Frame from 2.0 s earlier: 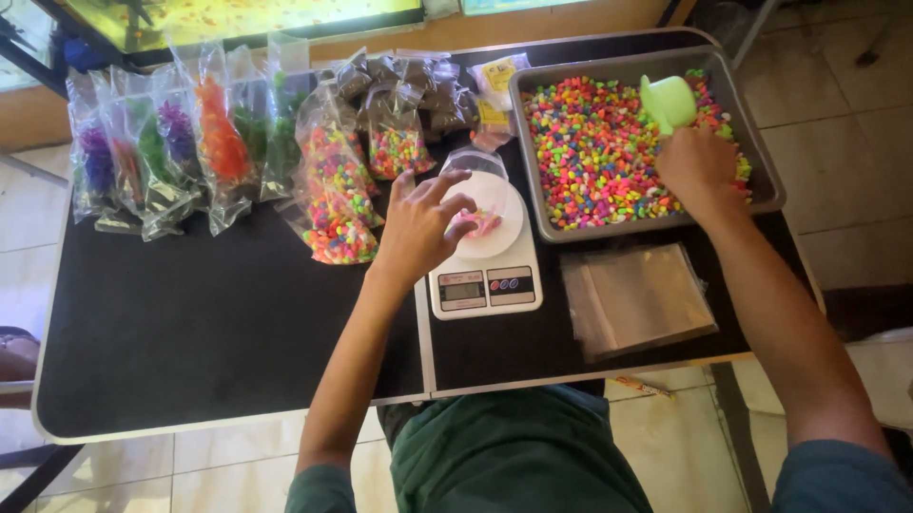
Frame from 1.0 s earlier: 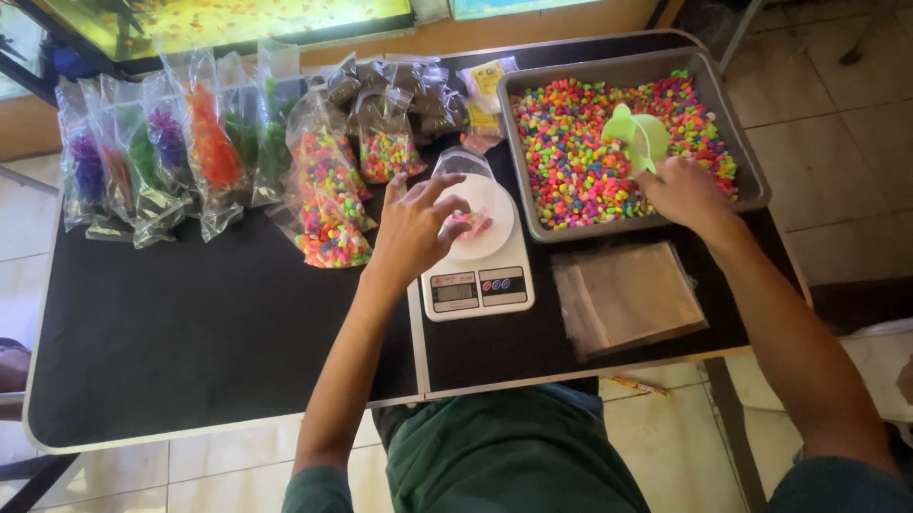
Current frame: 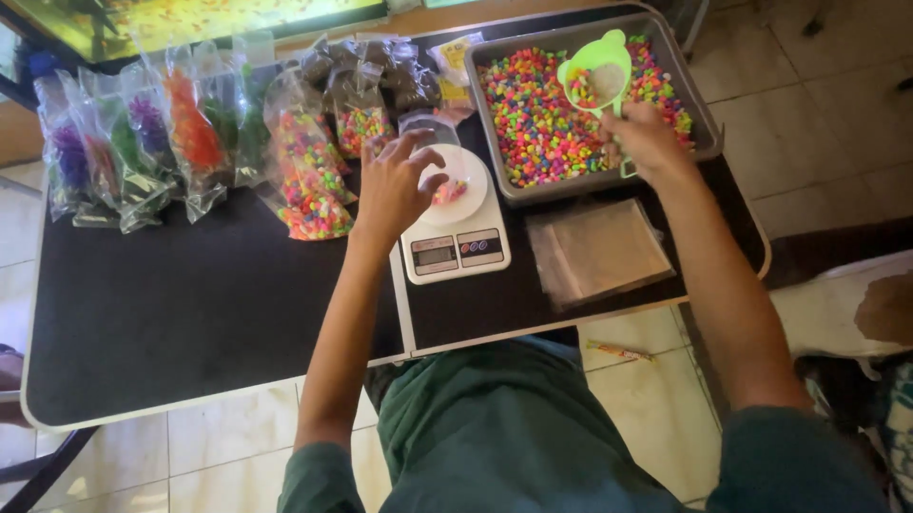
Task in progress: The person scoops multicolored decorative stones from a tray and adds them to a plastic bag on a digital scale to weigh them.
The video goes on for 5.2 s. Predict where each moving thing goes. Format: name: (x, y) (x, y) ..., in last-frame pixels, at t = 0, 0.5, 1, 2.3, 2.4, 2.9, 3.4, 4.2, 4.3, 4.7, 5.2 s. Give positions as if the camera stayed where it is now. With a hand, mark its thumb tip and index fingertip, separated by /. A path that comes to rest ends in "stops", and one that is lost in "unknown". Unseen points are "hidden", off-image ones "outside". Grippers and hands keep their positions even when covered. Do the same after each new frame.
green plastic scoop: (598, 77) (511, 101) (456, 109) (441, 102) (440, 101) (481, 80) (656, 42) (630, 55) (628, 53) (601, 58) (604, 95)
left hand: (446, 177)/(439, 166) (450, 178)/(435, 171) (448, 176)/(435, 171) (450, 171)/(437, 167) (450, 171)/(437, 167) (446, 178)/(435, 168) (445, 190)/(434, 178) (444, 190)/(433, 187) (443, 189)/(437, 186) (459, 185)/(441, 185) (458, 183)/(453, 164)
right hand: (604, 115)/(604, 124) (527, 162)/(522, 164) (466, 172)/(458, 153) (460, 167)/(449, 142) (459, 167)/(448, 142) (503, 154)/(495, 122) (675, 89)/(677, 73) (635, 80)/(671, 50) (634, 79)/(668, 42) (607, 90)/(636, 47) (604, 131)/(631, 94)

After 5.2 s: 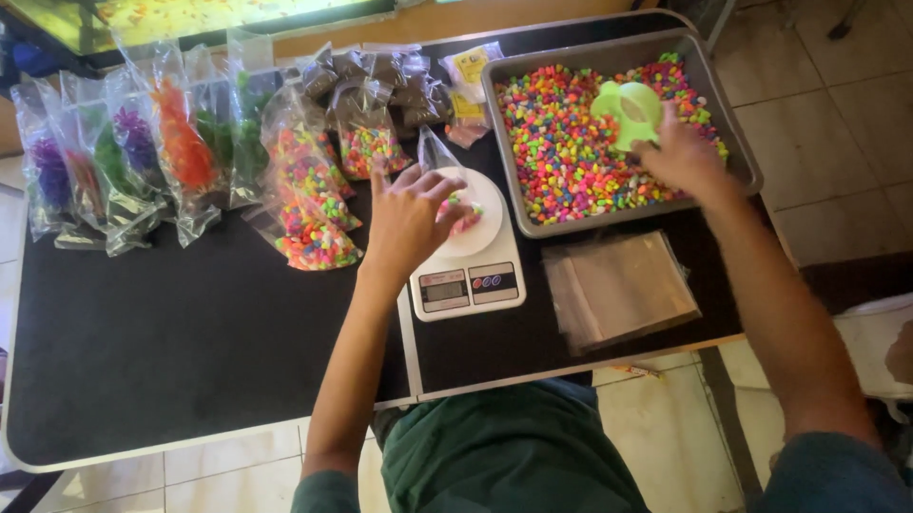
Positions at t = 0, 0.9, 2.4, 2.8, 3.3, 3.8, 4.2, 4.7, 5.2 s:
green plastic scoop: (629, 114) (626, 134) (606, 102) (484, 126) (453, 141) (452, 142) (451, 137) stops
left hand: (469, 210)/(464, 189) (470, 213)/(470, 195) (462, 208)/(461, 194) (467, 211)/(472, 184) (461, 219)/(467, 183) (448, 211)/(462, 184) stops
right hand: (628, 155)/(659, 114) (626, 167)/(658, 127) (620, 141)/(630, 78) (516, 175)/(519, 90) (494, 189)/(472, 121) (492, 191)/(468, 129) (494, 194)/(464, 134) (495, 193)/(460, 139) (496, 191)/(454, 143)

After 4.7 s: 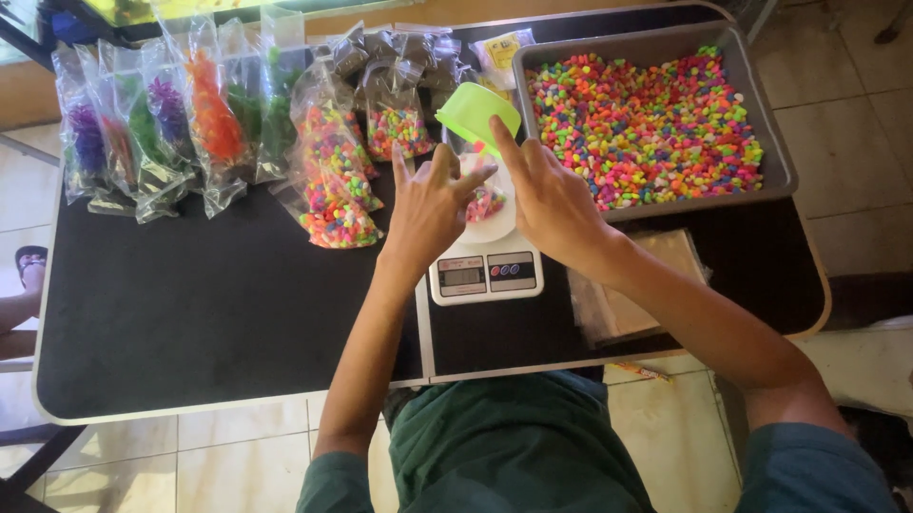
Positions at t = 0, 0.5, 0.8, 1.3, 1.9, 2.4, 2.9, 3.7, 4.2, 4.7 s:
green plastic scoop: (478, 118) (476, 118) (580, 88) (696, 144) stops
clear plastic bag with some colored stones: (482, 195) (482, 193) (471, 178) (470, 182) (471, 182) (471, 181) (472, 177) (475, 181) stops
left hand: (474, 192)/(490, 170) (474, 195)/(488, 169) (477, 206)/(438, 123) (458, 202)/(447, 168) (453, 173)/(453, 166) (438, 167)/(439, 167) (436, 167)/(436, 167) (433, 169)/(433, 171) (438, 175)/(430, 155) (486, 203)/(489, 174)
right hand: (521, 181)/(491, 122) (522, 178)/(484, 126) (592, 148)/(634, 67) (694, 168)/(734, 142) (501, 186)/(490, 138) (500, 168)/(498, 164) (519, 173)/(522, 168) (523, 172)/(524, 168) (519, 179)/(519, 171) (518, 178)/(516, 171)

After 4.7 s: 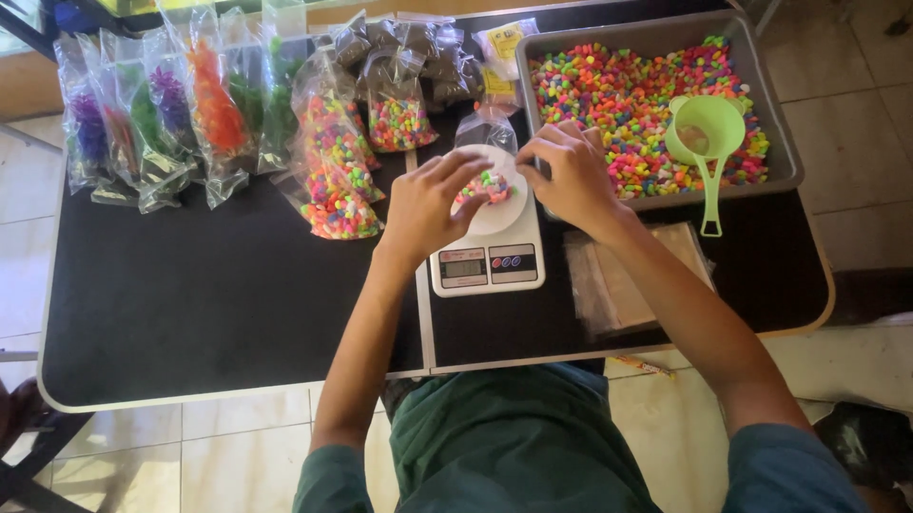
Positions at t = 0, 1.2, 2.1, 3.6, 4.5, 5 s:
green plastic scoop: (705, 135) (661, 102) (607, 51) (711, 114) (535, 124) (506, 131)
left hand: (490, 194)/(493, 166) (484, 189)/(484, 195) (480, 194)/(481, 197) (478, 189)/(479, 182) (483, 182)/(508, 176) (489, 182)/(505, 173)
right hand: (523, 170)/(521, 163) (682, 137)/(698, 81) (635, 82)/(603, 25) (709, 144)/(731, 80) (546, 173)/(557, 77) (518, 174)/(521, 91)

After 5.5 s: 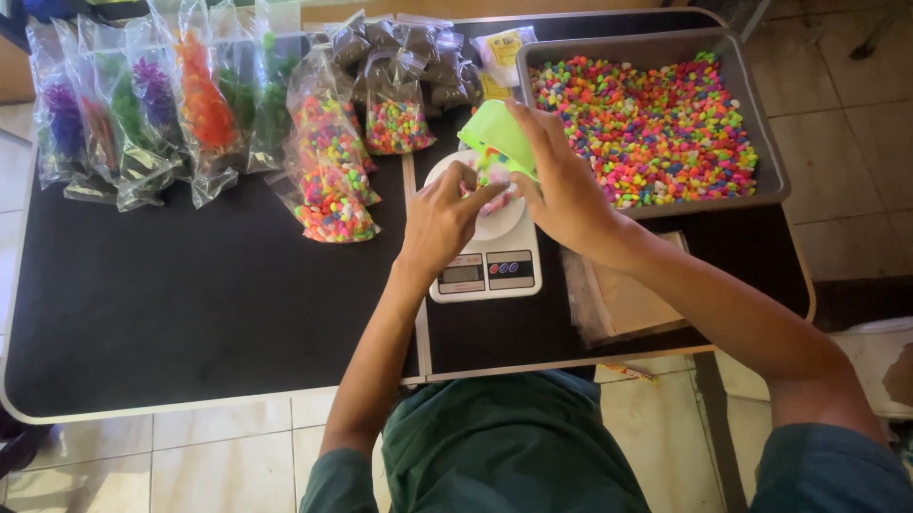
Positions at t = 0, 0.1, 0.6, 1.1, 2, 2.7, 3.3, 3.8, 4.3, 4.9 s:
green plastic scoop: (499, 137) (499, 136) (504, 127) (685, 82) (747, 99) (709, 56) (601, 75) (636, 104) (655, 139) (685, 142)
left hand: (484, 190)/(503, 180) (487, 191)/(503, 180) (492, 197)/(500, 177) (488, 222)/(447, 139) (483, 211)/(444, 139) (483, 204)/(480, 183) (468, 197)/(476, 187) (462, 198)/(475, 192) stops
right hand: (512, 180)/(513, 103) (512, 178)/(513, 103) (538, 160)/(524, 103) (674, 129)/(737, 44) (746, 136)/(785, 61) (712, 106)/(727, 28) (626, 113)/(593, 60) (692, 125)/(615, 99) (695, 172)/(640, 120) (686, 184)/(700, 107)

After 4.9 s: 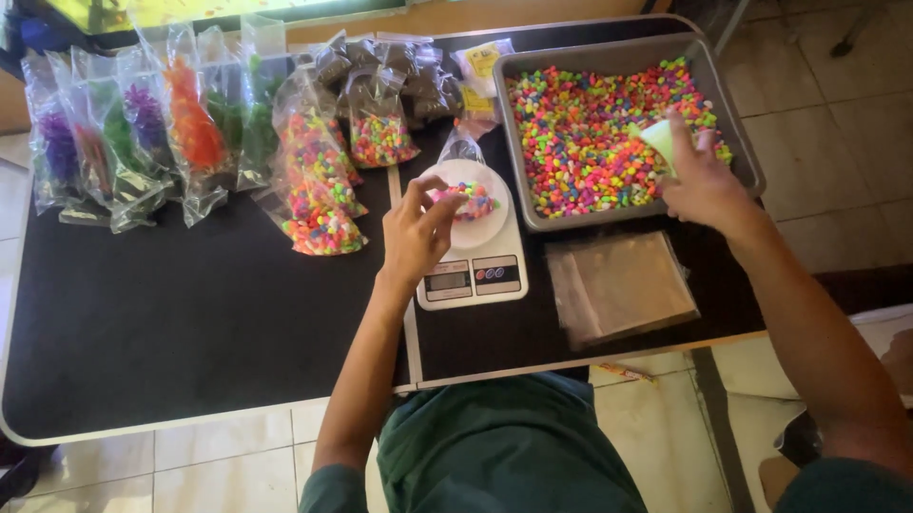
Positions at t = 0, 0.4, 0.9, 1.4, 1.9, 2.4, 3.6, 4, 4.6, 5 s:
green plastic scoop: (660, 141) (647, 131) (652, 114) (644, 103) (531, 118) (475, 142) (459, 148) (476, 135) (676, 73) (691, 80)
left hand: (448, 202)/(462, 199) (448, 201)/(462, 199) (446, 200)/(455, 196) (448, 197)/(456, 196) (446, 200)/(457, 197) (443, 198)/(461, 193) (448, 198)/(467, 195) (462, 210)/(449, 180) (467, 220)/(435, 159) (459, 229)/(430, 158)
right hand: (664, 182)/(673, 107) (639, 161)/(664, 99) (663, 149)/(672, 80) (643, 142)/(668, 66) (534, 161)/(558, 72) (482, 177)/(492, 110) (482, 173)/(463, 124) (507, 165)/(493, 116) (664, 111)/(726, 49) (681, 116)/(728, 58)

